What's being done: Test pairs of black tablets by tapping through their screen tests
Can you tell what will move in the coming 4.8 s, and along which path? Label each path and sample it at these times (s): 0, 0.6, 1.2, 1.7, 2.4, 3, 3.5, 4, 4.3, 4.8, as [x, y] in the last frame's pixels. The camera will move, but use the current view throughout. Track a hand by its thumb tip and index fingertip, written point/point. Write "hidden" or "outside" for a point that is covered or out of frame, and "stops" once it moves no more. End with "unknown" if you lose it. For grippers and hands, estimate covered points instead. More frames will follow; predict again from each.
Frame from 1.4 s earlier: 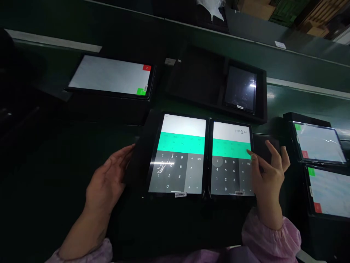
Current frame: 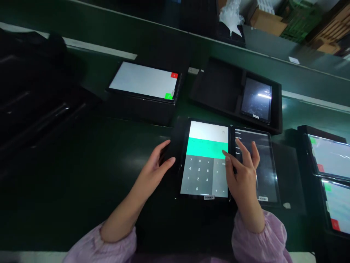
left hand: [176, 155]/[171, 141] [190, 155]/[178, 134] [183, 149]/[175, 134] [193, 131]/[191, 119] [190, 132]/[189, 118] [187, 132]/[189, 120] [199, 136]/[189, 119] [189, 127]/[187, 116] [191, 127]/[188, 115] [186, 133]/[187, 118]
right hand: [225, 160]/[218, 154] [229, 158]/[222, 152] [223, 159]/[216, 152] [253, 152]/[247, 145] [266, 156]/[259, 147] [253, 163]/[242, 158] [268, 157]/[257, 150] [261, 150]/[254, 141] [271, 153]/[258, 148] [257, 157]/[248, 151]

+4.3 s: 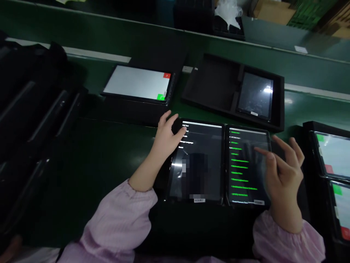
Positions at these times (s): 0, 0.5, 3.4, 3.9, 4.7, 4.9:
black foam tray: hidden hidden hidden [113, 209] [225, 164] [224, 164]
black tablet with protective film: hidden hidden hidden [99, 221] [265, 170] [264, 168]
left hand: [183, 127]/[181, 115] [178, 133]/[179, 119] unknown
right hand: [266, 154]/[254, 148] [252, 158]/[243, 151] [49, 183]/[50, 162] unknown

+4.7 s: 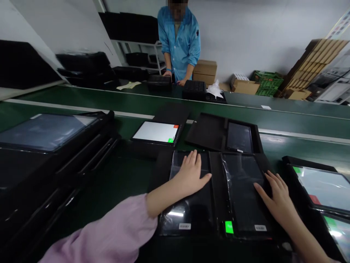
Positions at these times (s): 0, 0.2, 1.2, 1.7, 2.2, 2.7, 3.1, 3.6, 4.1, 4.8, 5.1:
black tablet with protective film: [189, 194] [191, 193] [191, 191] [187, 190] [183, 193] [196, 189] stops
black tablet with protective film: [247, 194] [247, 193] [251, 192] [251, 193] [253, 201] [251, 204] stops
left hand: [205, 173]/[198, 154] [211, 165]/[205, 148] [203, 151]/[202, 142] [149, 176]/[154, 169] [160, 174]/[157, 164] [182, 167]/[172, 153] [158, 250]/[160, 193] [174, 234]/[173, 185] [185, 191]/[173, 168] [177, 207]/[169, 177] [177, 210]/[170, 178]
right hand: [256, 185]/[260, 175] [255, 184]/[260, 174] [256, 169]/[256, 161] [287, 197]/[283, 192] unknown

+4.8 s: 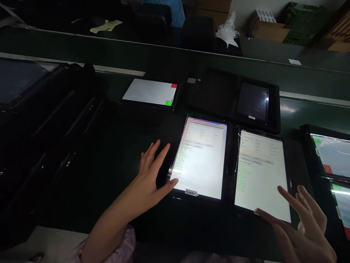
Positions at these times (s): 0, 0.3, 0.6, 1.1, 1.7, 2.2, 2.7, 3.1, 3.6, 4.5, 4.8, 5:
left hand: [178, 173]/[168, 143] [178, 175]/[168, 144] [176, 175]/[167, 144] [172, 176]/[165, 144] [174, 173]/[167, 144] [174, 173]/[167, 144] [174, 174]/[167, 144] [175, 175]/[168, 145] [175, 175]/[167, 144] [171, 152]/[168, 133] [173, 145]/[173, 131] [172, 145]/[173, 133]
right hand: [273, 220]/[256, 211] [264, 216]/[251, 212] [272, 207]/[258, 203] [268, 217]/[254, 215] [256, 210]/[244, 206] [259, 204]/[248, 197] [262, 205]/[250, 200] [255, 206]/[242, 203] [258, 204]/[247, 202] [285, 190]/[273, 184] [255, 205]/[241, 203] [261, 204]/[247, 201]

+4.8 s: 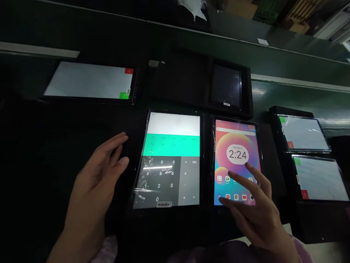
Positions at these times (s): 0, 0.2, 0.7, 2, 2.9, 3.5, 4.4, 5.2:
left hand: [129, 155]/[127, 136] [128, 155]/[128, 138] [131, 156]/[132, 142] [132, 156]/[132, 144] [130, 157]/[132, 145] [131, 157]/[133, 143] [71, 166]/[73, 160] [63, 177]/[74, 168]
right hand: [234, 201]/[220, 202] [239, 198]/[225, 198] [247, 194]/[233, 196] [257, 163]/[247, 154] [234, 176]/[222, 167] [261, 162]/[250, 154] [193, 167]/[186, 155] [190, 160]/[186, 150]

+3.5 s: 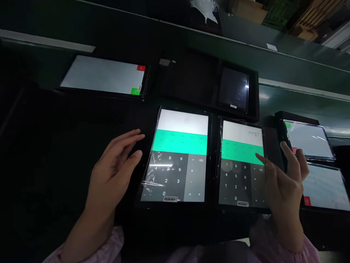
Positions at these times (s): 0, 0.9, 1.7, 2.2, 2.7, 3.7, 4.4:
left hand: [142, 151]/[144, 137] [86, 155]/[88, 150] [79, 165]/[90, 156] [157, 152]/[158, 120] [155, 152]/[156, 121] [158, 120]/[159, 106] [158, 115]/[160, 102]
right hand: [266, 164]/[255, 156] [201, 165]/[193, 153] [198, 157]/[194, 147] [175, 170]/[167, 161] [193, 156]/[190, 147] [250, 143]/[242, 135] [259, 156]/[247, 149]

